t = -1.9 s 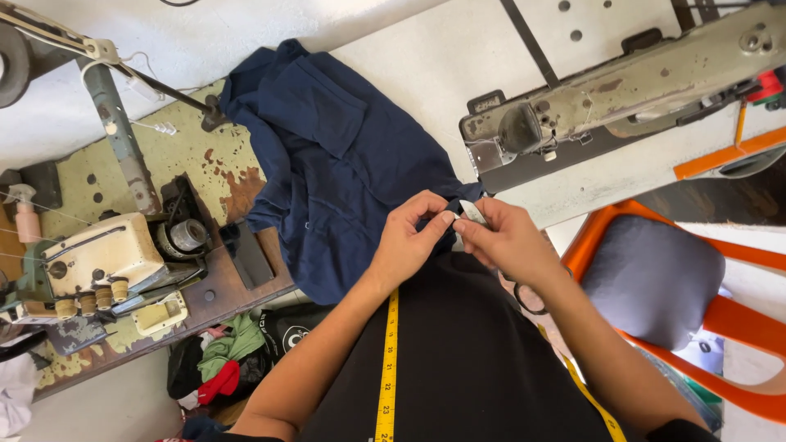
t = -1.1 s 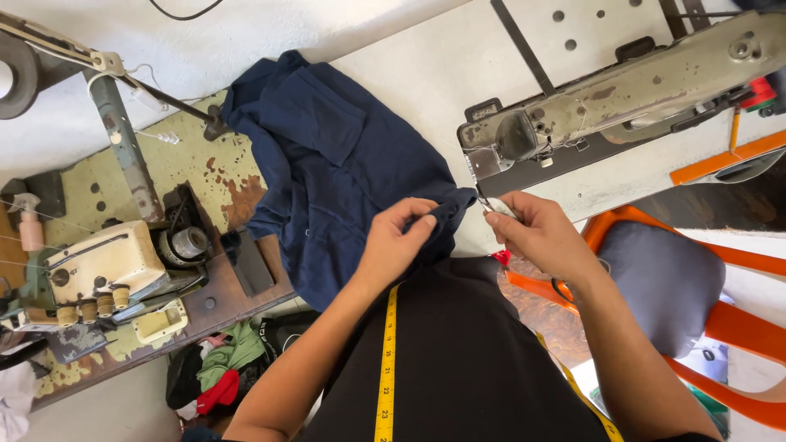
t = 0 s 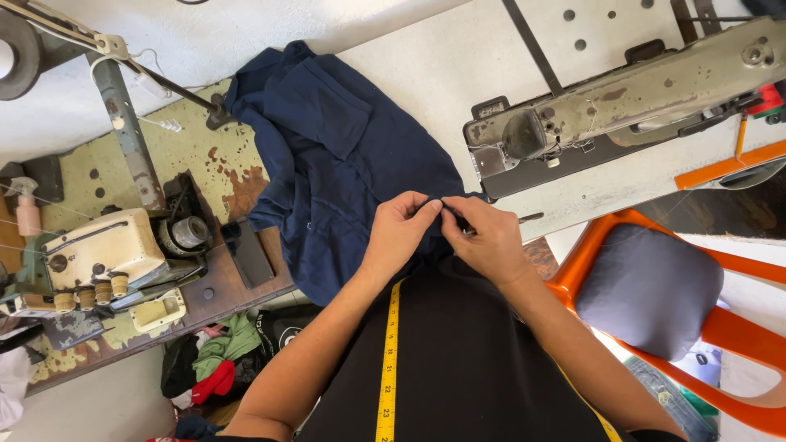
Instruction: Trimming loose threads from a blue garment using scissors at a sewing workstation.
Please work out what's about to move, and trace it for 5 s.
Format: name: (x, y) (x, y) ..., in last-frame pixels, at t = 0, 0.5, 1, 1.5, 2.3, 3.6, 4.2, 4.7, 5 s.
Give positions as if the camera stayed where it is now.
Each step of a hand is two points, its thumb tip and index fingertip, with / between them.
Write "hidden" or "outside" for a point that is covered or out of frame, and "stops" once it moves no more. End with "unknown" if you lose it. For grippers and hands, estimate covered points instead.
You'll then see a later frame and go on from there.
left hand: (434, 204)/(439, 207) (432, 213)/(439, 216) (433, 200)/(434, 193) (438, 202)/(442, 195) (433, 200)/(442, 196) (416, 186)/(418, 196) (426, 233)/(429, 230) (432, 241)/(428, 248) (430, 235)/(426, 240)
right hand: (445, 210)/(446, 201) (451, 211)/(447, 210) (464, 190)/(446, 191) (458, 206)/(451, 203) (461, 200)/(454, 202) (458, 206)/(456, 206) (456, 238)/(456, 241) (451, 247)/(453, 248) (450, 240)/(451, 239)

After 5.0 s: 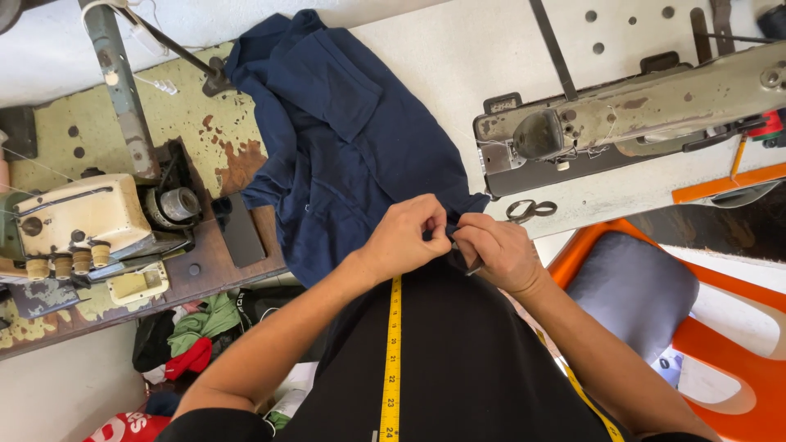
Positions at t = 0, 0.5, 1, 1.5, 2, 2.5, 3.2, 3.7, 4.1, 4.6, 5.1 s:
metal scissors: (508, 231) (509, 229) (512, 230) (508, 235) (504, 232) (499, 236) (521, 239) stops
left hand: (441, 226)/(437, 231) (441, 226)/(446, 226) (444, 228)/(440, 235) (443, 226)/(449, 220) (448, 210)/(450, 209) (452, 211)/(453, 212) (456, 207)/(454, 204) (455, 209)/(454, 209) (456, 211)/(456, 215) (459, 215)/(459, 220) (460, 216)/(458, 221)
right hand: (460, 234)/(462, 233) (465, 232)/(465, 233) (459, 236)/(460, 234) (467, 227)/(467, 230) (459, 213)/(456, 208) (467, 207)/(466, 211) (475, 222)/(481, 217) stops

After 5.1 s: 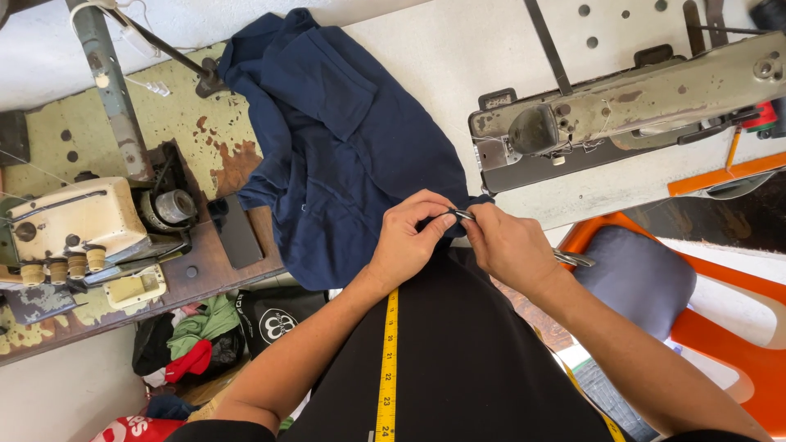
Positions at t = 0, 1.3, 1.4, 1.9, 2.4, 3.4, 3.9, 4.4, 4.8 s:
metal scissors: (516, 237) (495, 223) (497, 227) (529, 245) (529, 244) (522, 232) (512, 221) (536, 255) (536, 254)
left hand: (455, 214)/(454, 219) (461, 218)/(464, 224) (458, 216)/(461, 220) (457, 212)/(461, 216) (459, 212)/(463, 219) (462, 218)/(465, 225) (462, 215)/(466, 221) (464, 217)/(470, 223) (470, 221)/(474, 226)
right hand: (466, 222)/(475, 216) (477, 209)/(473, 215) (478, 208)/(473, 212) (478, 224)/(485, 219) (473, 224)/(480, 216) (472, 217)/(470, 217) (490, 210)/(482, 212) (480, 232)/(491, 233) (479, 232)/(490, 226)

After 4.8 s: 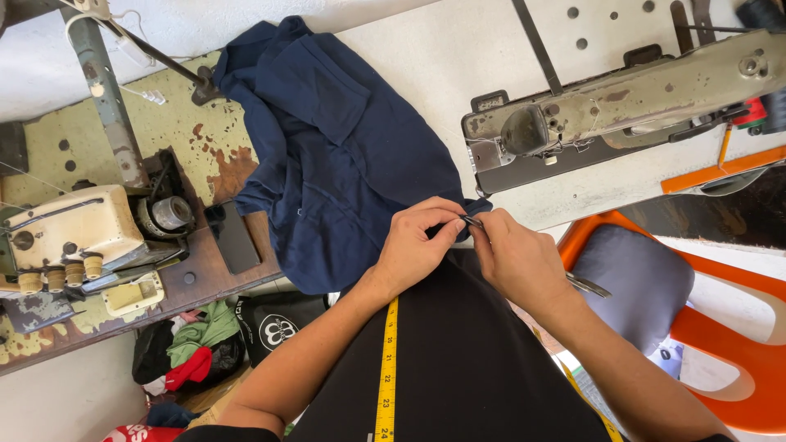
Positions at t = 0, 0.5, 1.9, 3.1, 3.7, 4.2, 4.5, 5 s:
navy blue garment: (334, 150) (335, 152) (335, 155) (365, 194) (320, 216) (319, 157) (324, 137) (326, 128)
metal scissors: (528, 253) (510, 222) (492, 209) (472, 226) (509, 237) (479, 235) (477, 215) (481, 208)
left hand: (462, 221)/(465, 226) (458, 215)/(461, 220) (331, 170)/(342, 171) (423, 284)/(403, 273) (243, 293)/(219, 282) (429, 199)/(435, 181) (407, 190)/(414, 180) (409, 183)/(419, 177)
right hand: (472, 231)/(482, 225) (484, 210)/(482, 203) (458, 190)/(459, 183) (428, 262)/(420, 258) (457, 223)/(455, 214) (441, 204)/(440, 183) (445, 179)/(445, 186) (453, 174)/(449, 175)

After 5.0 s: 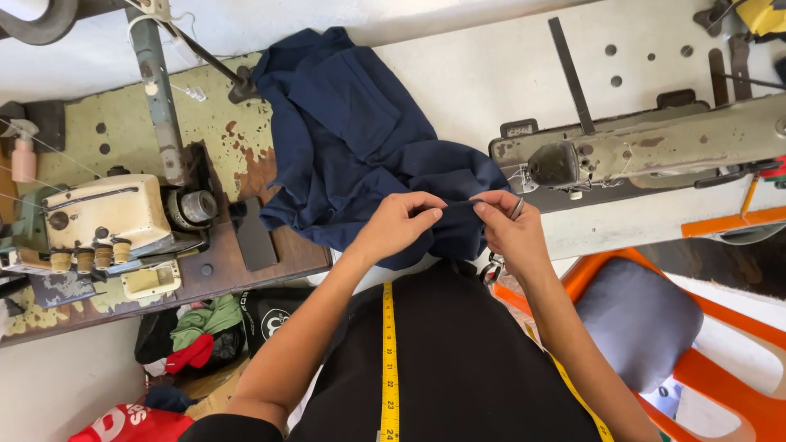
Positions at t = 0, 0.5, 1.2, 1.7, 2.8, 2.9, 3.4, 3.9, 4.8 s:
navy blue garment: (362, 147) (367, 149) (373, 188) (386, 198) (362, 160) (362, 155) (367, 153) (359, 166) (358, 168)
yellow measuring tape: (389, 361) (389, 361) (415, 405) outside (340, 352) (343, 343) (351, 341) (351, 329) (344, 334)
left hand: (438, 209)/(447, 204) (425, 226)/(425, 219) (387, 306)/(385, 300) (291, 350)/(291, 341) (447, 210)/(451, 212) (450, 207)/(454, 210) (454, 206)/(458, 212) (431, 207)/(438, 214) (425, 217)/(428, 213)

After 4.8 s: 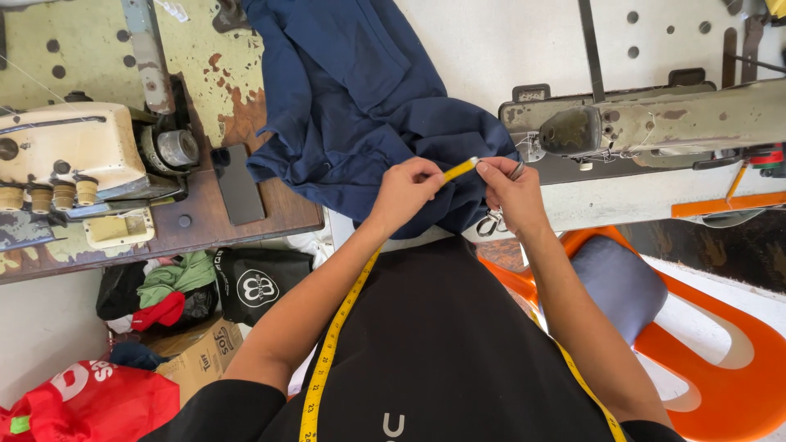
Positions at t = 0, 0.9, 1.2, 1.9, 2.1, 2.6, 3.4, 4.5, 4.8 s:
navy blue garment: (368, 120) (390, 109) (394, 106) (390, 110) (391, 107) (390, 108) (384, 108) (392, 106) (396, 107)
metal scissors: (501, 204) (522, 234) (512, 216) (527, 232) (508, 247) (507, 226) (508, 220) (520, 231) (522, 230)
yellow measuring tape: (348, 297) (372, 292) stops
left hand: (438, 179)/(441, 176) (460, 179)/(457, 173) (466, 170)/(471, 173) (468, 184)/(470, 188) (469, 186)/(472, 191) (472, 188)/(473, 193) (468, 167)/(471, 167) (494, 175)/(498, 180) (505, 176)/(508, 172)
right hand: (480, 167)/(478, 165) (522, 183)/(508, 180) (491, 196)/(487, 216) (481, 201)/(486, 205) (483, 202)/(481, 208) (481, 195)/(481, 197) (482, 183)/(478, 179) (509, 186)/(499, 185) (514, 190)/(505, 192)

